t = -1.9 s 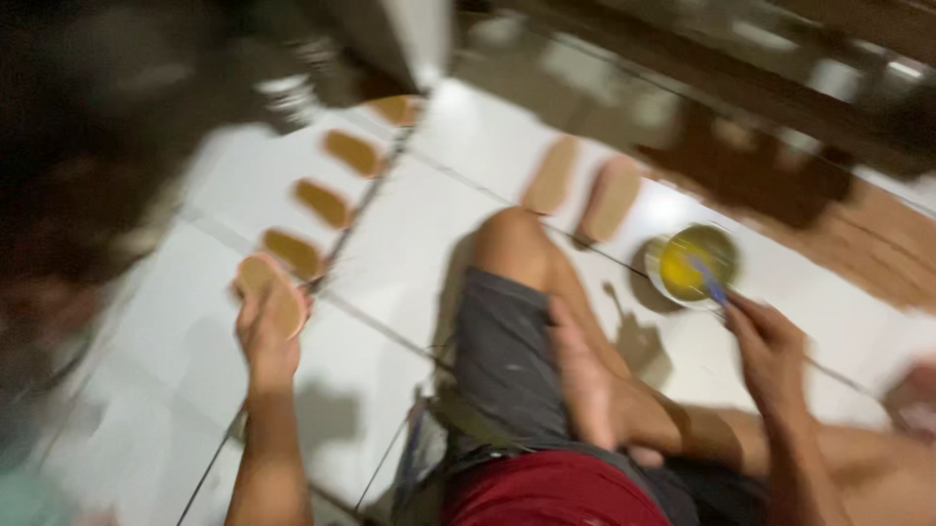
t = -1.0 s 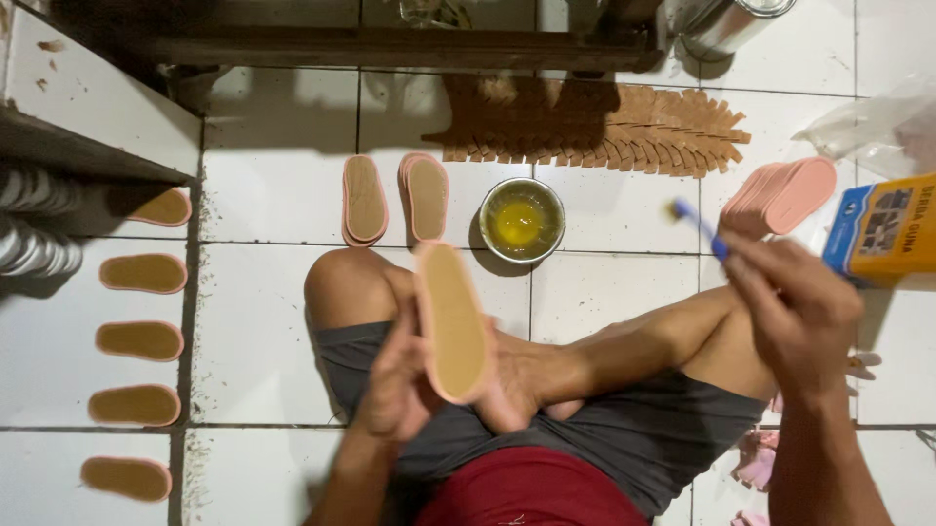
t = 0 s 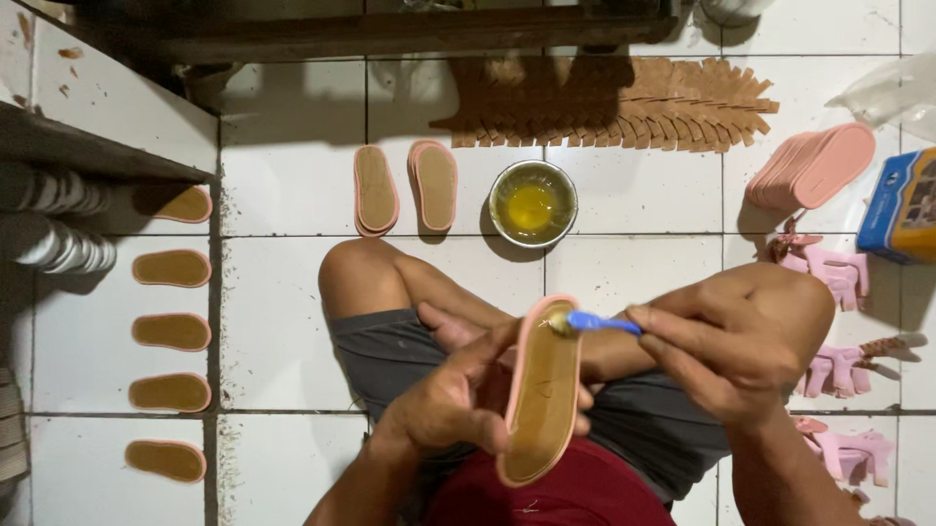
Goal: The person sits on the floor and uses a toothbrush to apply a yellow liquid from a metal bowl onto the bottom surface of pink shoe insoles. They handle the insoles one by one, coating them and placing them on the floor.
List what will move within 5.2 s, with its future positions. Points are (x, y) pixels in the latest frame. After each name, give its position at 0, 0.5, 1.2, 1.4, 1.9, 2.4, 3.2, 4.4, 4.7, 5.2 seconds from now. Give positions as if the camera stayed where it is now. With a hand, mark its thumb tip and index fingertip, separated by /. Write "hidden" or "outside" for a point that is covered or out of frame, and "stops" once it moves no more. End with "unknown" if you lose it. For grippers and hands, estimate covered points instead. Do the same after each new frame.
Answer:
blue toothbrush: (600, 323) (539, 362) (543, 386) (551, 375) (563, 410) (601, 352) (536, 367) (541, 345) (597, 327) (575, 218)
pink-edged tan insole: (541, 390) (541, 309) (553, 321) (547, 403) (520, 351) (503, 334) (518, 355) (518, 321) (433, 287) (159, 485)
left hand: (506, 440)/(547, 308) (576, 321)/(538, 256) (593, 341)/(545, 292) (539, 458)/(572, 363) (505, 407)/(549, 322) (555, 379)/(531, 274) (555, 375)/(483, 334) (489, 347)/(554, 282) (420, 331)/(463, 255) (151, 474)/(141, 462)
right hand: (648, 332)/(648, 304) (586, 382)/(581, 359) (583, 399)/(583, 373) (624, 391)/(598, 354) (617, 420)/(599, 388) (655, 388)/(652, 351) (592, 397)/(585, 368) (599, 374)/(587, 343) (637, 346)/(630, 319) (603, 241)/(594, 233)

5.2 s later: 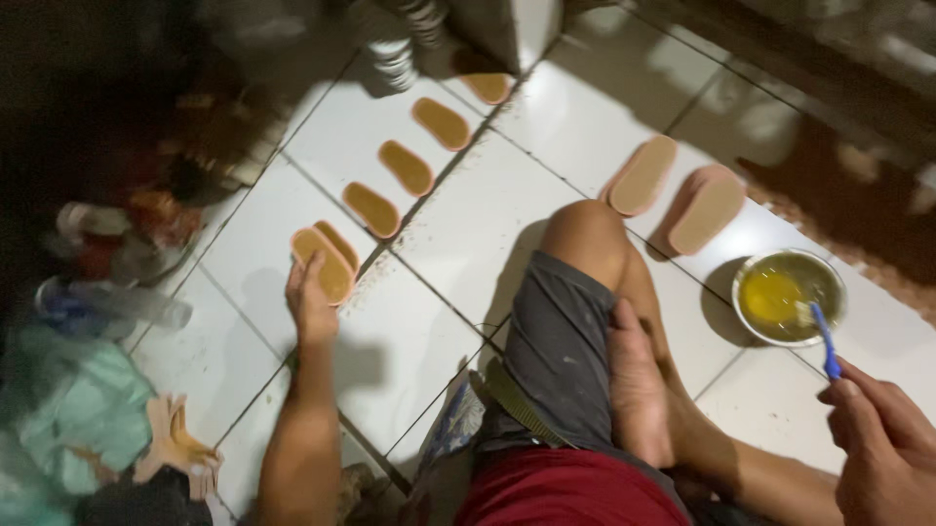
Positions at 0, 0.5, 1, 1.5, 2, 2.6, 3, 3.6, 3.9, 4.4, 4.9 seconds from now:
blue toothbrush: (823, 339) (807, 331) (810, 345) (796, 361) (788, 356) (821, 363) (801, 352) (772, 315) (777, 314) (926, 445) (760, 462)
pink-edged tan insole: (322, 264) (293, 285) (300, 294) stops
stack of pink-edged tan insoles: (642, 175) (642, 175) (642, 175) (642, 175) (642, 175) (672, 166) (735, 393) (684, 364) (669, 330) (748, 369) (799, 405)
left hand: (317, 252)/(313, 239) (321, 280)/(259, 286) (388, 240)/(328, 214) (695, 243)/(717, 196) (689, 248)/(688, 215) (662, 180)/(662, 152) (716, 397)/(753, 339) (659, 397)/(705, 346) (647, 371)/(688, 320) (697, 378)/(748, 368) (739, 410)/(801, 409)
right hand: (840, 382)/(830, 367) (829, 378)/(826, 364) (824, 387)/(823, 370) (798, 396)/(801, 381) (790, 390)/(792, 375) (814, 392)/(793, 374) (764, 366)/(770, 340) (782, 342)/(784, 329) (788, 345)/(791, 329) outside (811, 524)/(832, 485)

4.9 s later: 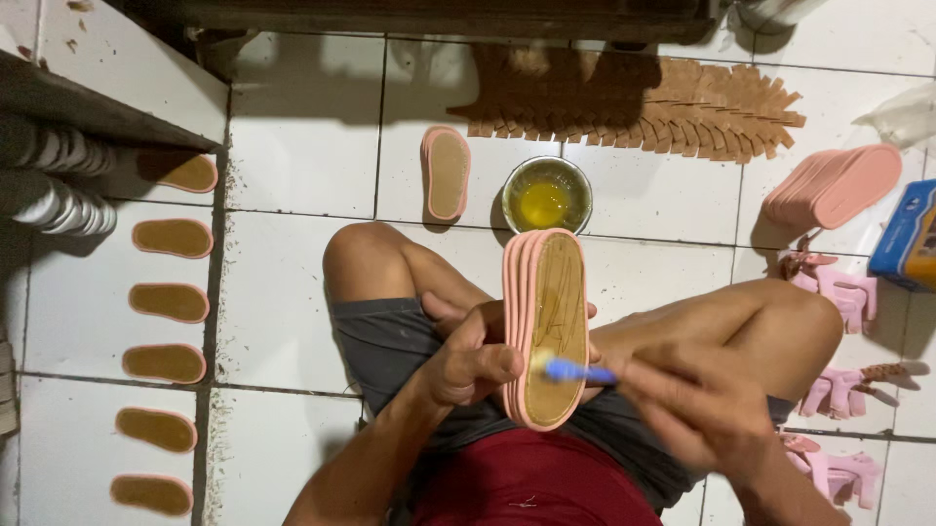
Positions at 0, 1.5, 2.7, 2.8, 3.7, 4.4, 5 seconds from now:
blue toothbrush: (576, 371) (544, 395) (608, 408) (632, 362) (559, 379) (633, 270) (605, 250)
stack of pink-edged tan insoles: (547, 329) (553, 328) (532, 333) (518, 321) (531, 365) (356, 223) (275, 194)
pink-edged tan insole: hidden hidden hidden hidden hidden (359, 190) (269, 150)
left hand: (516, 361)/(581, 305) (603, 344)/(567, 271) (512, 380)/(586, 335) (529, 388)/(575, 301) (576, 399)/(501, 323) (365, 210)/(372, 196) (271, 156)/(267, 157)
right hand: (634, 390)/(621, 357) (591, 407)/(590, 378) (665, 419)/(652, 381) (675, 399)/(674, 363) (615, 404)/(616, 369) (662, 315)/(650, 298) (633, 284)/(626, 268)

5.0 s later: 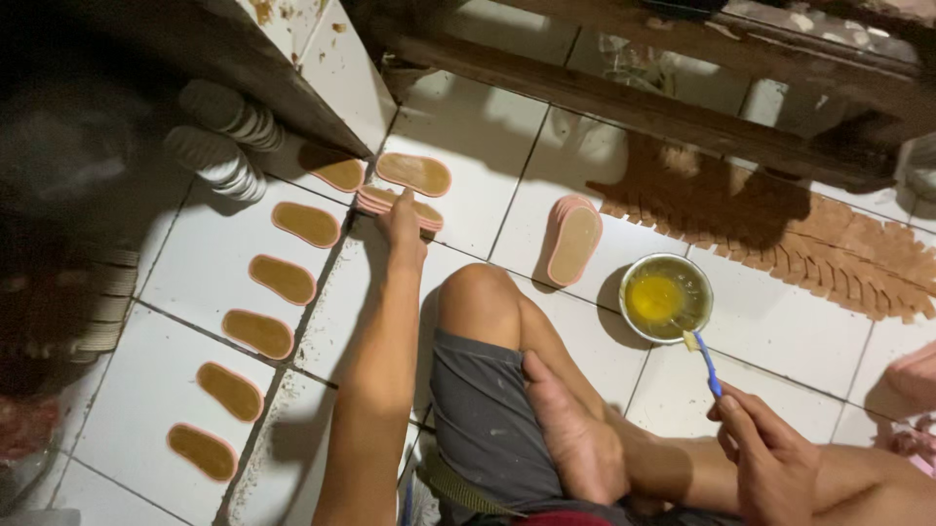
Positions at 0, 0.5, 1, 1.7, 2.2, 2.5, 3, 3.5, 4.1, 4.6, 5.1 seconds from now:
blue toothbrush: (705, 361) (671, 373) (656, 299) (785, 426) (665, 509) (726, 459) (670, 464) (720, 445) (674, 496) outside (706, 493)
stack of pink-edged tan insoles: (399, 209) (626, 453) (565, 389) (634, 418) (669, 436) (660, 497) (694, 434) (687, 449) (664, 494) (664, 449) (678, 475)
left hand: (408, 175)/(400, 173) (634, 423)/(670, 488) (564, 438)/(592, 357) (606, 457)/(662, 398) (632, 477)/(691, 424) outside/(685, 492) (730, 494)/(705, 390) (711, 481)/(684, 422) outside/(706, 494) (623, 507)/(702, 463) outside/(689, 393)
right hand: (729, 406)/(723, 387) (656, 400)/(657, 371) (673, 318)/(672, 306) (825, 474)/(840, 443) outside/(729, 509) (767, 493)/(783, 464) (716, 507)/(732, 487) (749, 501)/(770, 474) outside/(741, 495) outside outside/(780, 513)

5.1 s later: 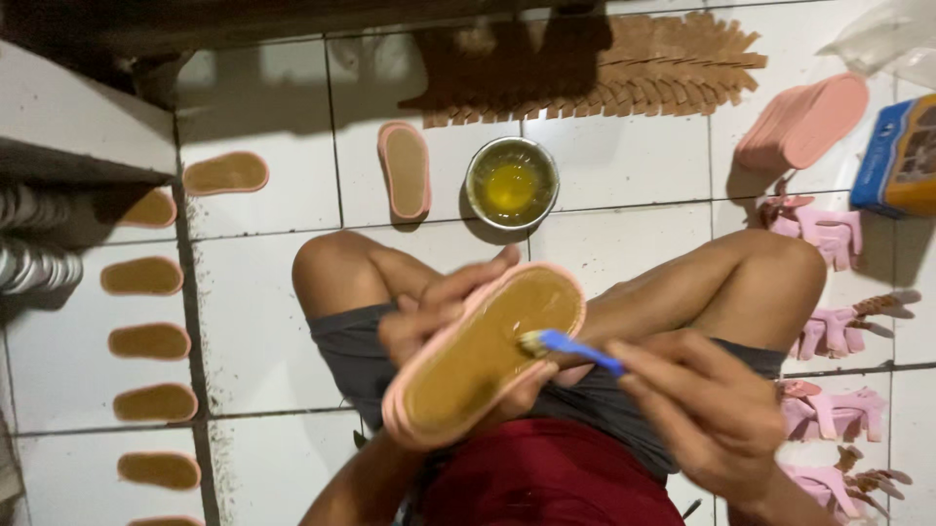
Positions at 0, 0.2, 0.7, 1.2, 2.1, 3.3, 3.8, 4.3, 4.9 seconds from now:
blue toothbrush: (573, 348) (586, 309) (519, 371) (540, 351) (524, 176) (473, 220) (480, 210) (557, 186) (556, 192)
stack of pink-edged tan insoles: (486, 355) (488, 385) (504, 343) (484, 323) outside (466, 297) (472, 305) (533, 277) (529, 282)
left hand: (555, 376)/(474, 273) (574, 351)/(483, 298) (558, 340)/(469, 312) (540, 344)/(460, 278) outside (468, 307)/(484, 304) (466, 355)/(472, 302) (270, 184)/(255, 207) (276, 168)/(196, 181)
right hand: (632, 372)/(631, 334) (631, 346)/(635, 315) (579, 388)/(570, 358) (592, 375)/(575, 345) (559, 202)/(550, 196) (468, 260)/(461, 236) (477, 246)/(466, 233) (545, 224)/(537, 214) (546, 231)/(540, 218)

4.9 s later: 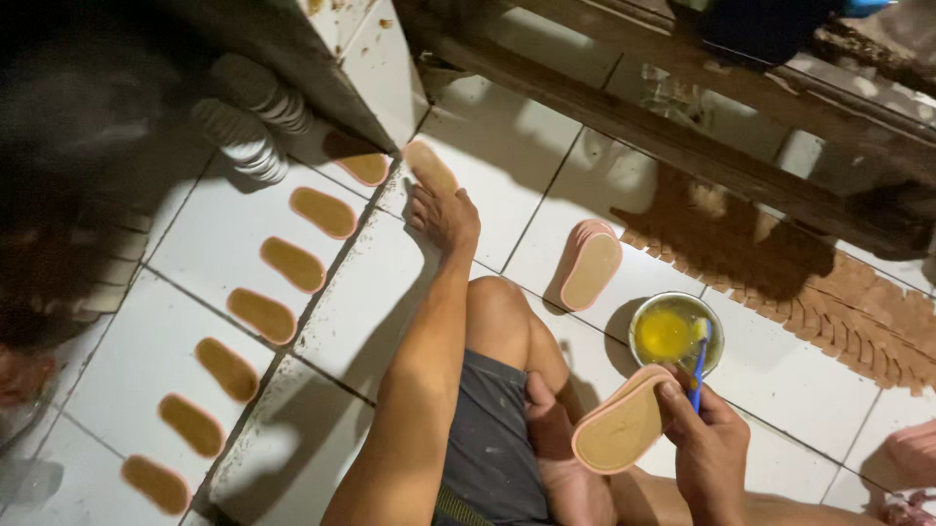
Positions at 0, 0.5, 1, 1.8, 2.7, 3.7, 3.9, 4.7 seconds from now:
blue toothbrush: (701, 362) (684, 336) (662, 298) (646, 327) (663, 335) (695, 499) outside (655, 513)
stack of pink-edged tan insoles: (624, 421) (618, 401) (612, 370) (584, 396) (570, 439) (668, 519) (668, 501) (684, 489)
pink-edged tan insole: (430, 169) (371, 273) outside outside hidden hidden hidden hidden
left hand: (464, 185)/(404, 159) (403, 288)/(338, 262) (154, 509)/outside (290, 363)/(305, 361) (557, 482)/(598, 408) outside/(691, 488) (630, 525)/(693, 477) outside/(683, 447)
right hand: (671, 390)/(667, 372) (656, 365)/(649, 348) (637, 334)/(629, 320) (622, 358)/(619, 333) (678, 357)/(676, 344) outside/(758, 512) outside outside

